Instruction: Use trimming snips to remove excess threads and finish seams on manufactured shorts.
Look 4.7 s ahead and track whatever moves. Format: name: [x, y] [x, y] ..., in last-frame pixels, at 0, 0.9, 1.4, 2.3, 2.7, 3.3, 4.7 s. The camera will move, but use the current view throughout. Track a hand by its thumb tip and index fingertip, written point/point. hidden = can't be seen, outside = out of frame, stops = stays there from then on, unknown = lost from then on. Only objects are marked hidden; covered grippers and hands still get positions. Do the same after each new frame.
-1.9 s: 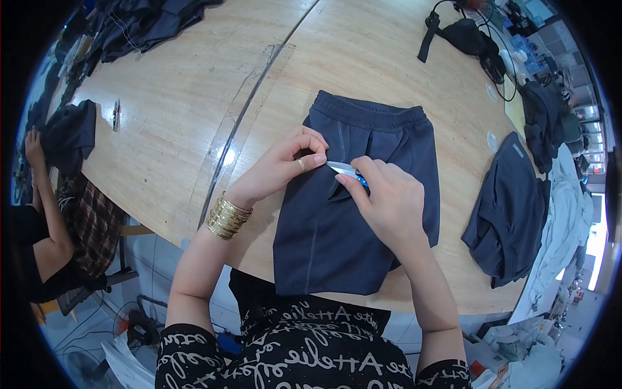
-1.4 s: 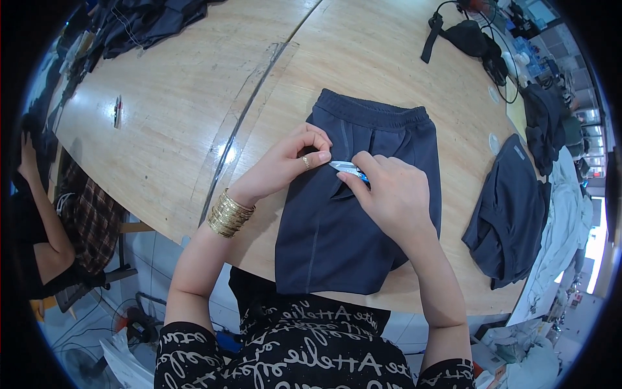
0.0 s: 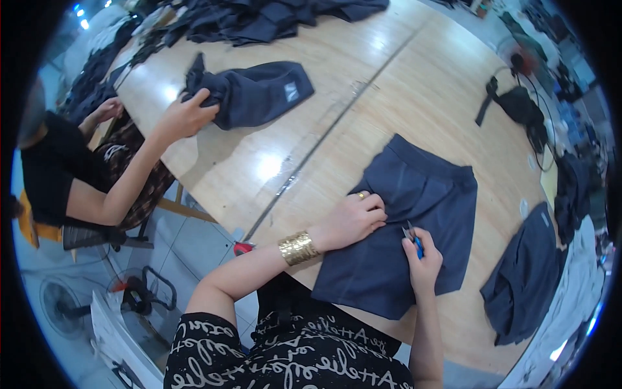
dark navy shorts: [403, 224] [408, 234] [414, 233] [411, 233] [416, 239] [410, 241] [410, 234]
blue-handled thread snips: [413, 238] [393, 247] [415, 267] [522, 278] [517, 309] [463, 289] [393, 248]
stack of folded navy shorts: [525, 274] [525, 274] [525, 274] [516, 281] [513, 305] [520, 311] [520, 311]
left hand: [381, 223]/[381, 214] [369, 230]/[368, 228] [360, 226]/[356, 223] [353, 226]/[349, 223] [357, 238]/[363, 231] [360, 238]/[360, 233] [378, 234]/[374, 233]
right hand: [404, 239]/[412, 233] [389, 255]/[400, 241] [404, 263]/[416, 249] [526, 275]/[531, 268] [518, 307]/[528, 297] [468, 283]/[477, 272] [390, 252]/[403, 251]

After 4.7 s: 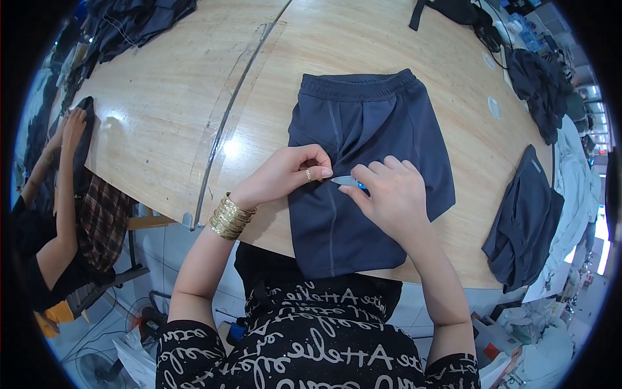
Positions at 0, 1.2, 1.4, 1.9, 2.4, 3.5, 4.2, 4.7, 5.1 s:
dark navy shorts: [364, 160] [362, 136] [356, 134] [362, 127] [363, 130] [366, 123] [370, 121] stops
blue-handled thread snips: [351, 182] [475, 201] [381, 231] [406, 165] [399, 179] [389, 169] [384, 170] [382, 165] [431, 249]
left hand: [329, 171]/[326, 171] [299, 187]/[311, 171] [296, 209]/[301, 196] [299, 168]/[309, 171] [343, 202]/[369, 215] [333, 149]/[338, 144] [350, 152]/[345, 151] [344, 155]/[349, 148] [342, 156]/[355, 143]
right hand: [349, 187]/[364, 182] [453, 194]/[453, 194] [387, 221]/[388, 212] [391, 161]/[397, 163] [386, 177]/[391, 177] [384, 172]/[389, 163] [377, 173]/[385, 163] [365, 168]/[377, 165] [408, 257]/[410, 248]

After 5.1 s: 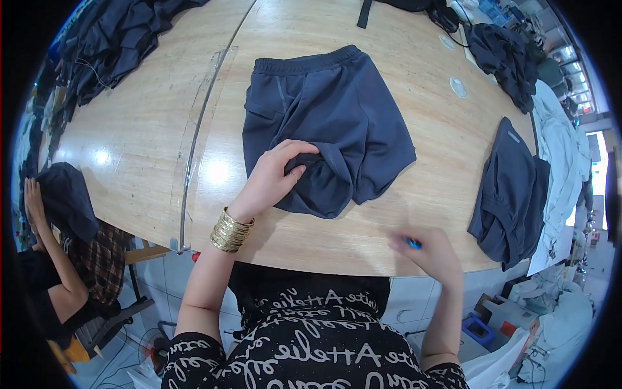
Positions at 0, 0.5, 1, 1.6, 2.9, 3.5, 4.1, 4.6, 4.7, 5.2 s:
blue-handled thread snips: [410, 241] [322, 159] [406, 255] [393, 179] [390, 186] [357, 183] [358, 184] [360, 183] [356, 185] [426, 163]
left hand: [304, 165]/[314, 151] [298, 161]/[309, 142] [264, 207]/[275, 184] [306, 190]/[337, 183] [325, 187]/[329, 174] [326, 191]/[318, 169] [331, 192]/[322, 168] [332, 192]/[323, 170] [331, 192]/[322, 170] [317, 223]/[320, 214]
right hand: [386, 253]/[388, 244] [311, 163]/[318, 154] [396, 262]/[400, 258] [372, 177]/[376, 176] [368, 185]/[371, 182] [350, 194]/[366, 175] [352, 195]/[368, 173] [352, 193]/[367, 177] [349, 194]/[364, 178] [403, 168]/[420, 156]

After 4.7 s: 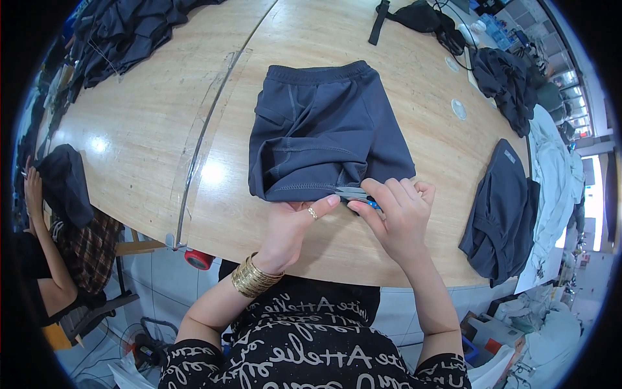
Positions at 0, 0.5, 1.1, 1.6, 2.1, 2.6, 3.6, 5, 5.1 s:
dark navy shorts: [327, 134] [327, 143] [336, 144] [337, 152] [339, 155] stops
blue-handled thread snips: [359, 195] [425, 179] [401, 213] [385, 229] [381, 227] [390, 223] stops
left hand: [335, 200]/[327, 179] [317, 230]/[319, 221] [362, 212]/[368, 210] [340, 205]/[345, 201] [354, 210]/[356, 197] [360, 215]/[354, 205] [363, 216]/[361, 201] [365, 218]/[357, 210] [363, 218]/[356, 210]
right hand: [351, 203]/[366, 189] [403, 182]/[419, 172] [377, 212]/[383, 203] [370, 230]/[379, 217] [368, 234]/[382, 227] [371, 230]/[382, 225] [378, 229]/[393, 218] [376, 222]/[388, 215] [376, 224]/[387, 218]

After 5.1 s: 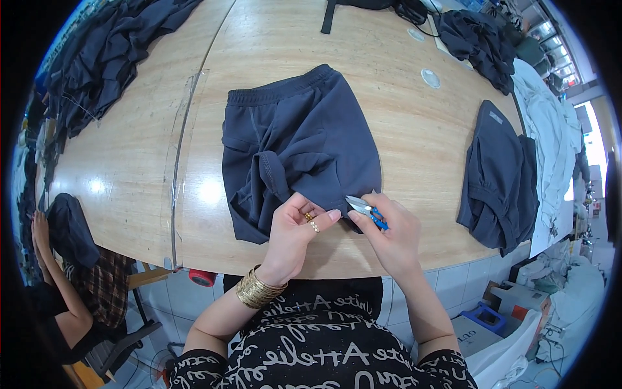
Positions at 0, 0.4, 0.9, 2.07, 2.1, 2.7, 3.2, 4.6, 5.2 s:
dark navy shorts: [299, 154] [299, 153] [299, 153] [298, 153] [299, 153] [298, 151] [300, 151] [291, 179] [289, 174]
blue-handled thread snips: [367, 211] [364, 216] [363, 216] [362, 217] [361, 217] [359, 213] [367, 216] [351, 177] [371, 181]
left hand: [336, 212]/[328, 205] [336, 212]/[324, 208] [336, 211]/[326, 206] [333, 209]/[324, 202] [333, 209]/[324, 202] [331, 208]/[324, 199] [328, 206]/[320, 201] [267, 191]/[276, 199] [297, 245]/[315, 275]
right hand: [351, 215]/[362, 207] [353, 218]/[366, 208] [348, 219]/[359, 210] [349, 219]/[358, 210] [348, 219]/[357, 210] [345, 215]/[355, 206] [348, 211]/[352, 197] [325, 178]/[326, 189] [345, 176]/[341, 183]

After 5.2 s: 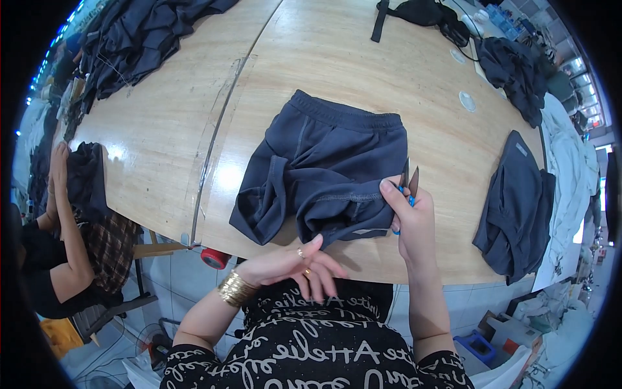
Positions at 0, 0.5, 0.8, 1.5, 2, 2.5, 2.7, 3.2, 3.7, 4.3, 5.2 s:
dark navy shorts: [326, 170] [330, 170] [331, 173] [338, 189] [338, 189] [338, 189] [338, 189] [338, 189] [338, 189] [358, 205] [326, 111]
blue-handled thread snips: [407, 190] [433, 212] [440, 213] [448, 199] [445, 185] [418, 161] [420, 156] [432, 156] [448, 156] [452, 162] [431, 193]
left hand: [326, 240]/[337, 272] [321, 231]/[334, 227] [326, 246]/[335, 245] [223, 359]/[234, 351] [240, 357]/[252, 344] [171, 286]/[180, 274] [100, 315]/[105, 304] [155, 284]/[162, 282] [248, 280]/[264, 288] [329, 149]/[330, 143] [252, 179]/[252, 166]
right hand: [384, 181]/[379, 186] [416, 197]/[414, 204] [413, 212]/[410, 216] [436, 191]/[428, 189] [430, 178]/[422, 176] [399, 156]/[393, 158] [400, 152]/[392, 153] [414, 154]/[406, 153] [432, 153]/[430, 151] [436, 168]/[438, 163] [414, 186]/[417, 177]

